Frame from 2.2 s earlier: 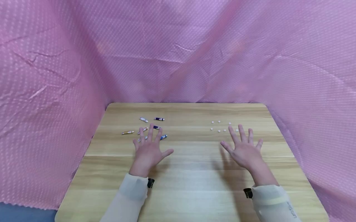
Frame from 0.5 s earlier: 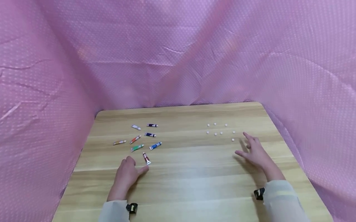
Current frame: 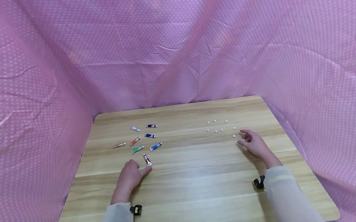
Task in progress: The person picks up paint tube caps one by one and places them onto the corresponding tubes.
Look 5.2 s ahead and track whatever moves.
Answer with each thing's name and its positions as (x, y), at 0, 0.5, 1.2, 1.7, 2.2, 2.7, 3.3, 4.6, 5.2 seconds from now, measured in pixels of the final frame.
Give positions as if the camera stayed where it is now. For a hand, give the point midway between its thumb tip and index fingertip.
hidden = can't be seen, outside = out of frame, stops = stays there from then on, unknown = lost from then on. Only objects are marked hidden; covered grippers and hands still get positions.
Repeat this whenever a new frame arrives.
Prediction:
red paint tube: (147, 160) (147, 160) (149, 161) (146, 160) (144, 160) (141, 158) (143, 159) (146, 157) (156, 158)
small white cap: (234, 136) (234, 136) (234, 136) (233, 136) (233, 136) (236, 134) (242, 134) (242, 130) (229, 132)
left hand: (143, 167) (144, 163) (143, 159) (143, 160) (142, 162) (140, 160) (141, 160) (145, 156) (155, 158)
right hand: (236, 136) (233, 135) (230, 136) (230, 135) (230, 136) (233, 132) (238, 132) (239, 130) (225, 132)

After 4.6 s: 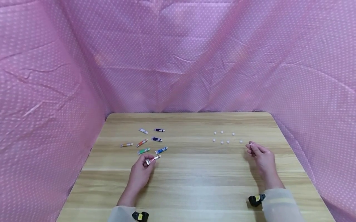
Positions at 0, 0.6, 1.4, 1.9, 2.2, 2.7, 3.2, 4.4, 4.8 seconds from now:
red paint tube: (152, 160) (163, 162) (177, 166) (181, 169) (183, 171) (183, 171) (183, 170) (186, 173) (185, 173)
small white cap: (250, 144) (237, 144) (212, 153) (196, 167) (194, 169) (194, 170) (192, 169) (196, 173) (195, 172)
left hand: (152, 158) (162, 162) (174, 167) (179, 170) (181, 171) (181, 172) (181, 170) (183, 174) (183, 173)
right hand: (247, 143) (233, 143) (209, 152) (193, 167) (192, 170) (191, 170) (189, 170) (192, 170) (190, 173)

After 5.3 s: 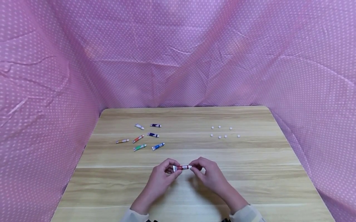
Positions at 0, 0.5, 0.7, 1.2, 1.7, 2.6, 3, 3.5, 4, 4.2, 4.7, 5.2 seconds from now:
red paint tube: (181, 168) (182, 168) (182, 168) (183, 167) (185, 164) (185, 150) (184, 145) (184, 139) stops
small white cap: (190, 166) (191, 166) (191, 167) (191, 166) (193, 162) (192, 149) (191, 145) (190, 139) (192, 137) stops
left hand: (179, 168) (179, 169) (180, 170) (180, 167) (184, 164) (183, 153) (182, 147) (181, 141) (183, 139) (183, 138) (180, 136) (162, 142)
right hand: (187, 167) (188, 167) (188, 167) (188, 167) (191, 163) (217, 144) (233, 134) (238, 134) (239, 135) (238, 135) stops

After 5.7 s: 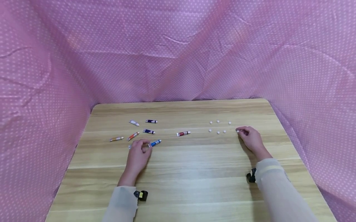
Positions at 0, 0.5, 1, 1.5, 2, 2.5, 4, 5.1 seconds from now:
blue paint tube: (155, 143) (154, 144) (154, 143) (154, 145) (158, 147) (160, 150) (172, 154) (188, 160)
small white cap: (238, 131) (238, 131) (238, 131) (238, 131) (241, 130) (249, 128) (227, 134) (196, 155)
left hand: (149, 144) (150, 144) (150, 145) (150, 145) (153, 146) (154, 148) (165, 151) (179, 155)
right hand: (235, 131) (235, 131) (235, 131) (235, 131) (239, 128) (244, 126) (223, 133) (193, 155)

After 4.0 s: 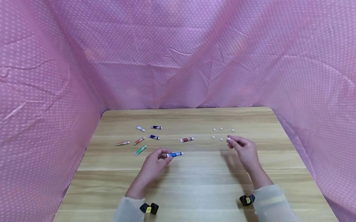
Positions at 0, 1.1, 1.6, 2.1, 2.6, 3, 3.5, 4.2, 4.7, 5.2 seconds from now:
blue paint tube: (175, 155) (188, 159) (189, 160) (189, 161) (190, 162) (188, 160) (186, 157) (187, 158) (188, 160) (189, 161)
small white cap: (229, 139) (198, 158) (198, 159) (197, 160) (198, 161) (197, 159) (195, 157) (195, 158) (196, 159) (198, 159)
left hand: (169, 155) (182, 159) (183, 160) (183, 161) (184, 162) (183, 160) (180, 157) (182, 157) (183, 160) (186, 161)
right hand: (226, 138) (196, 159) (194, 159) (194, 160) (196, 161) (195, 156) (193, 157) (193, 159) (195, 161) (197, 161)

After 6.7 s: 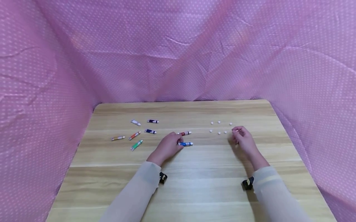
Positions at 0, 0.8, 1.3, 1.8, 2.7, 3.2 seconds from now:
left hand: (181, 145) (180, 142) (178, 142) (161, 140) (135, 143) (136, 147)

